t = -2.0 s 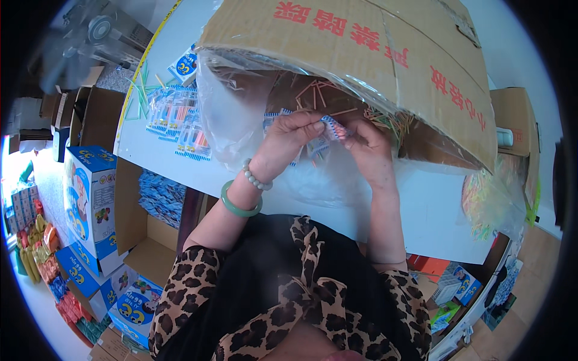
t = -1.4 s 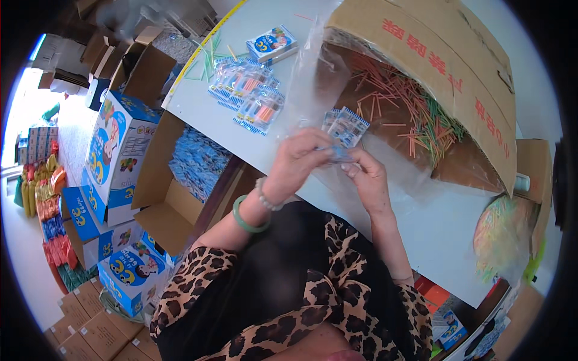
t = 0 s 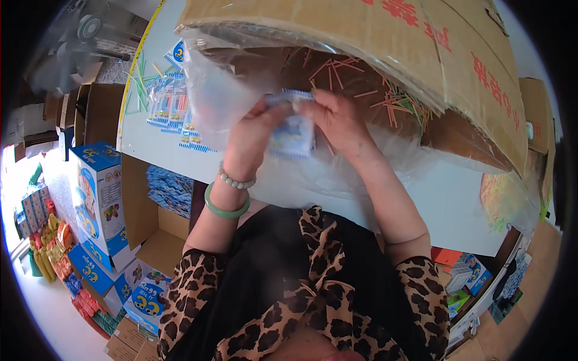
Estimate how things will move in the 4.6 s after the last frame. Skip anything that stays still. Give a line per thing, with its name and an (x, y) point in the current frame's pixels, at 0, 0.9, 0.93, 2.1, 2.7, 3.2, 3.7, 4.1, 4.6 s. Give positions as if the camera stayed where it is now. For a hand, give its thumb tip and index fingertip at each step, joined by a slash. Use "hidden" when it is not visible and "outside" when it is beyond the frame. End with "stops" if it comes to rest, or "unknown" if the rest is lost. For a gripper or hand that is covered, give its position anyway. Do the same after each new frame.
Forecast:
blue and white candy packet: (293, 126) (269, 113) (270, 113) (358, 124) (329, 119) (327, 121) (335, 130) (338, 134) (335, 123)
left hand: (279, 105)/(282, 98) (252, 103)/(250, 95) (252, 103)/(251, 95) (353, 106)/(356, 102) (328, 94)/(332, 90) (321, 109)/(315, 117) (334, 122)/(329, 123) (333, 123)/(330, 126) (327, 115)/(320, 121)
right hand: (304, 101)/(302, 98) (299, 48)/(302, 27) (305, 47)/(308, 25) (347, 103)/(345, 94) (361, 100)/(361, 86) (340, 107)/(340, 90) (361, 96)/(362, 87) (385, 99)/(377, 90) (377, 102)/(377, 91)

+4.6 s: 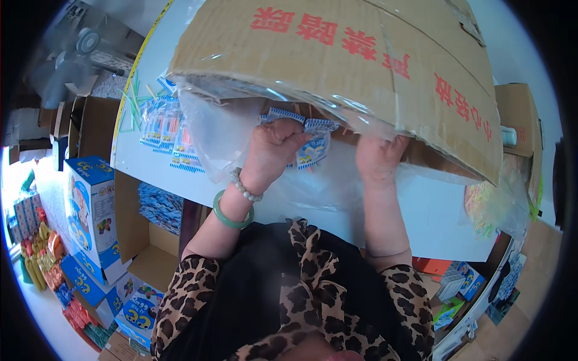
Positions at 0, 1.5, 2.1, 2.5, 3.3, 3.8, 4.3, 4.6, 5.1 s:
blue and white candy packet: (314, 144) (317, 143) (277, 176) (161, 124) (178, 127) stops
blue and white candy packet: hidden (282, 129) (282, 129) (290, 130) (286, 145) (272, 134) (299, 143) (358, 132) (311, 128)
left hand: (307, 138)/(300, 143) (299, 141)/(312, 137) (253, 179)/(255, 179) (172, 135)/(163, 130) (291, 134)/(293, 128) (271, 126)/(277, 124) (296, 135)/(298, 131) (347, 128)/(350, 119) (304, 112)/(311, 109)
right hand: (356, 122)/(356, 112) (324, 165)/(325, 127) (282, 194)/(280, 185) (293, 135)/(313, 108) (301, 126)/(301, 126) (261, 65)/(265, 42) (338, 104)/(341, 91) (326, 114)/(327, 99) (333, 111)/(335, 104)

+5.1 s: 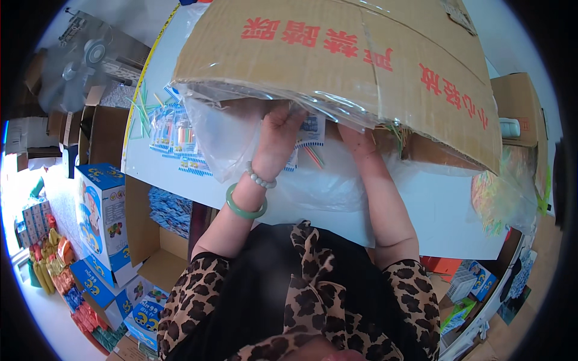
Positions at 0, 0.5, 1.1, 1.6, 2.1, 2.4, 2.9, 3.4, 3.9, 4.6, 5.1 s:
blue and white candy packet: (310, 129) (311, 130) (309, 141) (305, 145) (305, 143) (307, 148) (310, 149) (303, 144) (313, 149) (315, 150) (318, 151)
bunch of orange candy straws: hidden hidden hidden hidden hidden hidden hidden (350, 134) (323, 127) (336, 133) (346, 134)
left hand: (303, 114)/(310, 110) (305, 128)/(303, 128) (309, 138)/(303, 136) (307, 139)/(297, 143) (305, 139)/(297, 139) (304, 145)/(292, 148) (306, 146)/(294, 144) (305, 143)/(302, 140) (316, 145)/(309, 143) (316, 148)/(313, 148) (318, 151)/(316, 151)
right hand: (334, 112)/(337, 105) (363, 110)/(364, 105) (348, 116)/(342, 108) (340, 123)/(339, 107) (345, 116)/(345, 108) (354, 119)/(353, 112) (358, 122)/(352, 115) (353, 124)/(342, 121) (325, 127)/(324, 118) (334, 131)/(334, 122) (335, 129)/(334, 117)

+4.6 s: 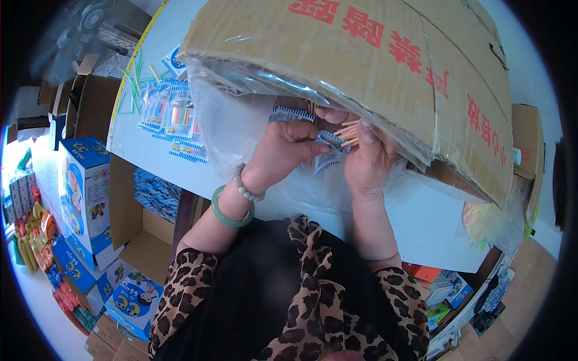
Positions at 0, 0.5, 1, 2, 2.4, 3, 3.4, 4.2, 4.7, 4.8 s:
blue and white candy packet: (328, 151) (331, 152) (333, 160) (343, 160) (338, 150) (332, 143) (333, 139) (316, 173) (224, 178) (201, 157)
bunch of orange candy straws: (349, 134) (360, 138) (352, 142) (348, 141) (354, 130) (354, 131) (344, 131) hidden hidden hidden
left hand: (326, 148)/(322, 146) (327, 151)/(325, 150) (331, 156)/(331, 153) (336, 155)/(336, 156) (333, 148)/(334, 154) (332, 134)/(343, 131) (322, 133)/(336, 120) (302, 183)/(312, 165) (226, 184)/(231, 175) (201, 161)/(209, 155)
right hand: (348, 132)/(348, 121) (350, 130)/(349, 117) (356, 131)/(358, 123) (356, 128)/(358, 131) (349, 132)/(353, 136) (344, 144)/(344, 121) (345, 141)/(348, 130) (317, 177)/(314, 169) (287, 177)/(288, 167) (301, 160)/(307, 150)

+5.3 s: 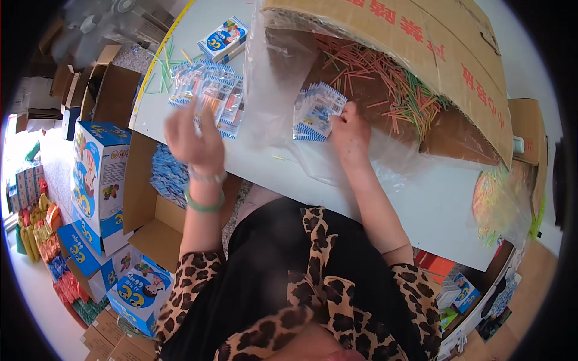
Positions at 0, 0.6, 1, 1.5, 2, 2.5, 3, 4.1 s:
blue and white candy packet: (322, 108) (318, 102) (329, 111) (334, 123) (381, 98) (374, 105) (340, 106) (344, 95)
left hand: (215, 109)/(203, 99) (319, 106)/(322, 102) (330, 113)/(329, 113) (329, 120)/(329, 116) (375, 98)/(380, 87) (365, 95)/(371, 93) (346, 82)/(350, 76) (344, 89)/(347, 81)
right hand: (331, 117)/(341, 111) (341, 97)/(341, 89) (334, 58)/(334, 40) (359, 55)/(366, 41) (356, 95)/(359, 85) (348, 105)/(357, 91) (359, 106)/(362, 92) (373, 108)/(369, 102)

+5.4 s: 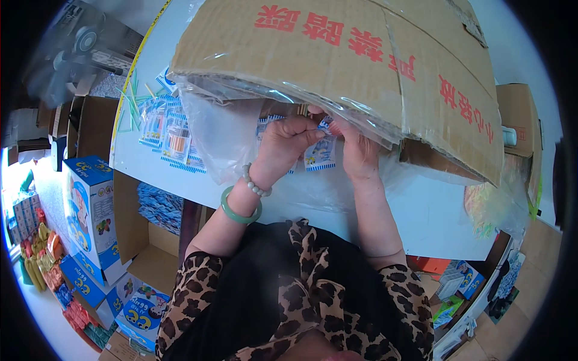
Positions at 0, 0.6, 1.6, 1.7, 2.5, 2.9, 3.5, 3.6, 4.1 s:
blue and white candy packet: (321, 148) (324, 134) (166, 135) stops
blue and white candy packet: hidden (272, 128) (297, 134) (302, 133) (297, 173) (293, 181) stops
left hand: (321, 133)/(322, 131) (310, 134)/(322, 131) (218, 172)/(208, 166) (267, 190)/(259, 182) (299, 166)/(299, 164) (298, 168)/(295, 168) (300, 170)/(298, 169) (300, 170)/(298, 168) (303, 168)/(306, 162)
right hand: (341, 118)/(331, 109) (330, 157)/(330, 122) (300, 135)/(315, 116) (308, 136)/(318, 118) (316, 119)/(305, 110) (343, 81)/(354, 60) (324, 59)/(328, 35) (329, 55)/(333, 32) (343, 55)/(348, 32)

